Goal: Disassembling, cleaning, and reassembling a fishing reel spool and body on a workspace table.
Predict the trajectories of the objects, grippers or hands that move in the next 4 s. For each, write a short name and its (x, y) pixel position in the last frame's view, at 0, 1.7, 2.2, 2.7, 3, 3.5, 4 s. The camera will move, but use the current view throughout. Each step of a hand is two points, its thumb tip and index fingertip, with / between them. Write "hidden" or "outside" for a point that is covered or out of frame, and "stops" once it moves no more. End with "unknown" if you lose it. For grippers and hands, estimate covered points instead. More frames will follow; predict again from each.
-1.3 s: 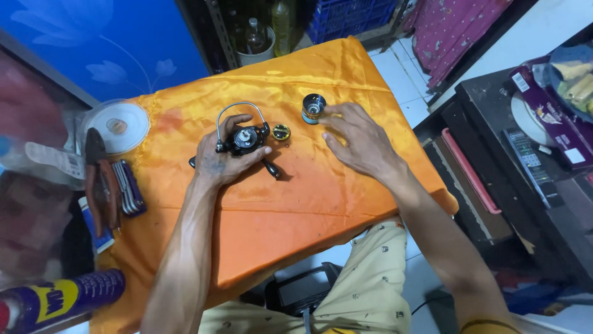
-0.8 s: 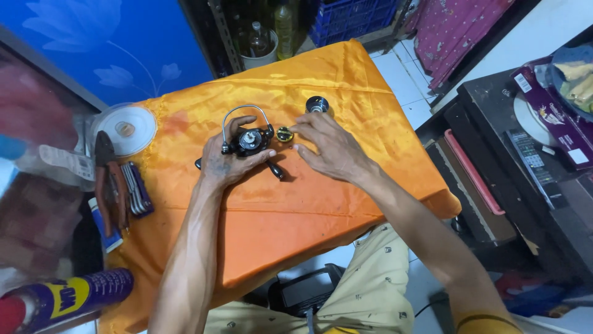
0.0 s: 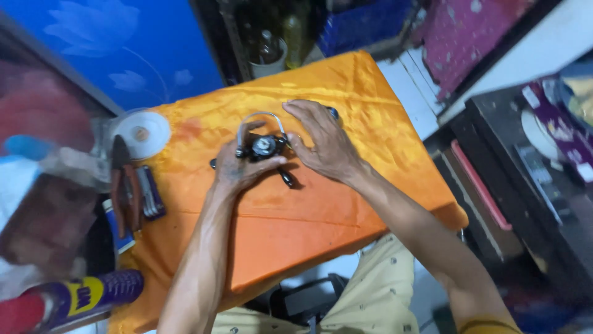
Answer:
white tissue: hidden hidden hidden (511, 50) (462, 105) (296, 158) (286, 171)
left hand: (284, 162)/(261, 122) (285, 168)/(265, 135) (288, 168)/(268, 127) (288, 163)/(269, 130) (290, 167)/(273, 134) (285, 156)/(255, 124) (276, 151)/(237, 117)

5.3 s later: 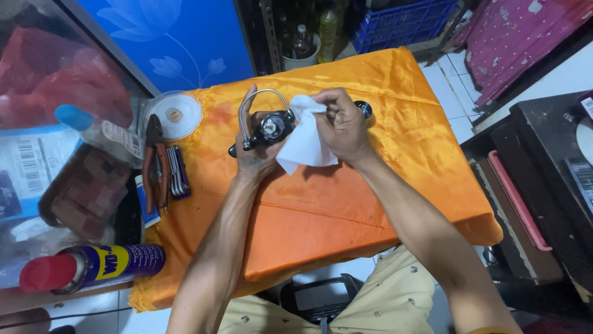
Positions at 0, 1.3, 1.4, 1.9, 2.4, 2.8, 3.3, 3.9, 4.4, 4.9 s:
black spinning fishing reel with gold handle: (272, 128) (273, 129) (275, 131) (268, 127) (277, 123) (289, 115) (272, 107) (301, 119) (288, 115) (273, 108)
white tissue: (305, 137) (306, 127) (305, 136) (294, 146) (302, 138) (323, 119) (304, 127) (335, 118) (318, 121) (295, 136)
left hand: (297, 133)/(255, 91) (308, 135)/(249, 93) (302, 146)/(250, 93) (254, 139)/(262, 108) (258, 126)/(275, 108) (300, 126)/(285, 103) (280, 111)/(267, 100) (301, 119)/(309, 103) (276, 122)/(283, 114) (264, 111)/(269, 103)
right hand: (317, 112)/(314, 99) (307, 113)/(297, 120) (290, 134)/(283, 113) (290, 138)/(281, 115) (303, 130)/(296, 143) (309, 133)/(306, 118) (303, 121)/(296, 105) (315, 121)/(318, 110) (307, 115)/(305, 106) (297, 134)/(300, 88)

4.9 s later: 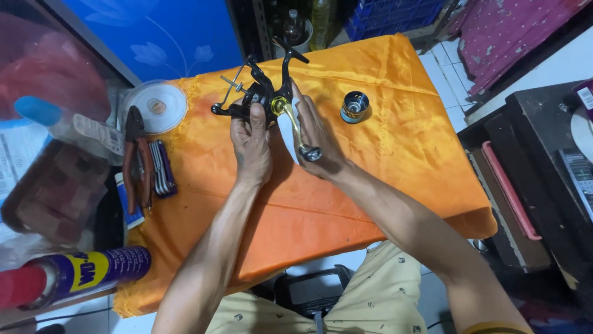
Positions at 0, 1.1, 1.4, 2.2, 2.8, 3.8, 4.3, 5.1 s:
black spinning fishing reel with gold handle: (264, 99) (279, 109) (273, 101) (271, 104) (275, 113) (270, 114) (272, 121) (275, 123)
white tissue: (288, 130) (312, 105) (303, 118) (294, 130) (297, 118) (292, 125) (296, 126) (299, 127)
left hand: (254, 102)/(260, 94) (273, 111)/(275, 98) (258, 105)/(266, 88) (273, 110)/(285, 101) (261, 102)/(257, 78) (243, 113)/(257, 93) (248, 107)/(282, 116) (277, 115)/(294, 98)
right hand: (290, 127)/(293, 77) (303, 104)/(295, 103) (299, 118)/(291, 99) (296, 120)/(294, 112) (296, 105)/(303, 93) (278, 126)/(284, 118) (292, 121)/(301, 91) (296, 116)/(287, 90)

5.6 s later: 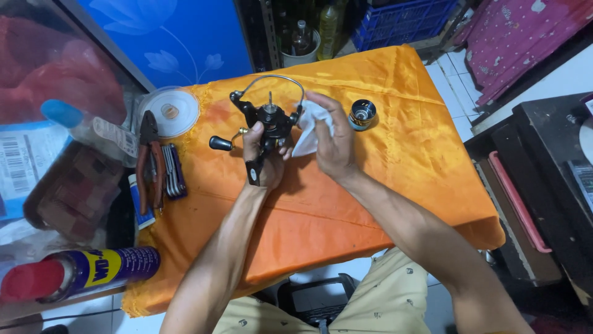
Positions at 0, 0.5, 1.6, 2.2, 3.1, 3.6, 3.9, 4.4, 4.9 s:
black spinning fishing reel with gold handle: (271, 124) (284, 126) (280, 127) (286, 139) (287, 139) (283, 139) (287, 137) (279, 130) (275, 125)
white tissue: (311, 126) (306, 141) (319, 134) (332, 109) (290, 114) (288, 114) (301, 125) (298, 123) (300, 141)
left hand: (257, 121)/(280, 125) (274, 120)/(284, 106) (260, 118)/(290, 121) (273, 121)/(310, 127) (279, 122)/(294, 134) (272, 120)/(291, 118) (277, 122)/(297, 116) (260, 111)/(289, 112) (252, 114)/(281, 106)
right hand: (320, 115)/(312, 93) (293, 137)/(300, 121) (311, 138)/(321, 119) (350, 106)/(334, 101) (309, 130)/(293, 117) (303, 131)/(289, 118) (303, 131)/(295, 119) (300, 126)/(288, 112) (292, 144)/(286, 136)

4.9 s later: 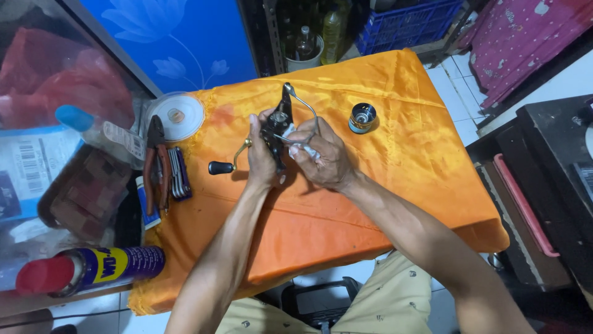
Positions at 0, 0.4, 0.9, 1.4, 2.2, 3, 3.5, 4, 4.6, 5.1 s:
white tissue: (300, 143) (282, 132) (300, 133) (286, 134) (302, 129) (294, 134) (298, 131) (306, 127) (302, 126) (300, 110)
left hand: (254, 117)/(283, 109) (244, 109)/(284, 127) (247, 115)/(285, 126) (245, 108)/(291, 122) (246, 110)/(285, 106) (243, 107)/(284, 118) (247, 112)/(283, 113) (237, 110)/(289, 117) (240, 113)/(290, 113) (256, 111)/(295, 120)
right hand: (293, 146)/(287, 138) (287, 148)/(277, 141) (294, 135)/(288, 123) (290, 144)/(281, 132) (300, 132)/(292, 122) (286, 139)/(281, 128) (291, 138)/(286, 125) (299, 126)/(294, 114) (297, 125)/(295, 108) (297, 131)/(291, 124)

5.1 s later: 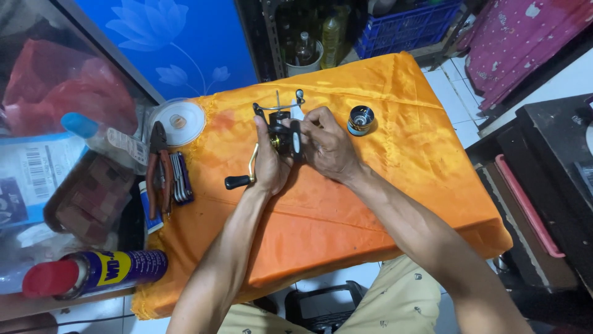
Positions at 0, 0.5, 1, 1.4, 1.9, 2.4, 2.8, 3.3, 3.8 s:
black spinning fishing reel with gold handle: (281, 130) (279, 128) (273, 117) (282, 114) (282, 120) (275, 121) (268, 119) stops
white tissue: (297, 113) (302, 118) (296, 124) (310, 120) (310, 109) (287, 112) (285, 114) (293, 132) (294, 135)
left hand: (255, 115)/(293, 122) (256, 115)/(296, 122) (272, 115)/(265, 97) (282, 138)/(275, 99) (276, 123)/(284, 112) (264, 116)/(286, 107) (253, 117)/(284, 103) (258, 121)/(287, 105) (265, 125)/(290, 111)
right hand: (296, 134)/(290, 127) (292, 138)/(293, 118) (286, 139)/(288, 120) (304, 117)/(307, 106) (301, 115)/(327, 96) (294, 127)/(287, 107) (277, 144)/(286, 115) (283, 138)/(282, 121) (287, 139)/(282, 128)

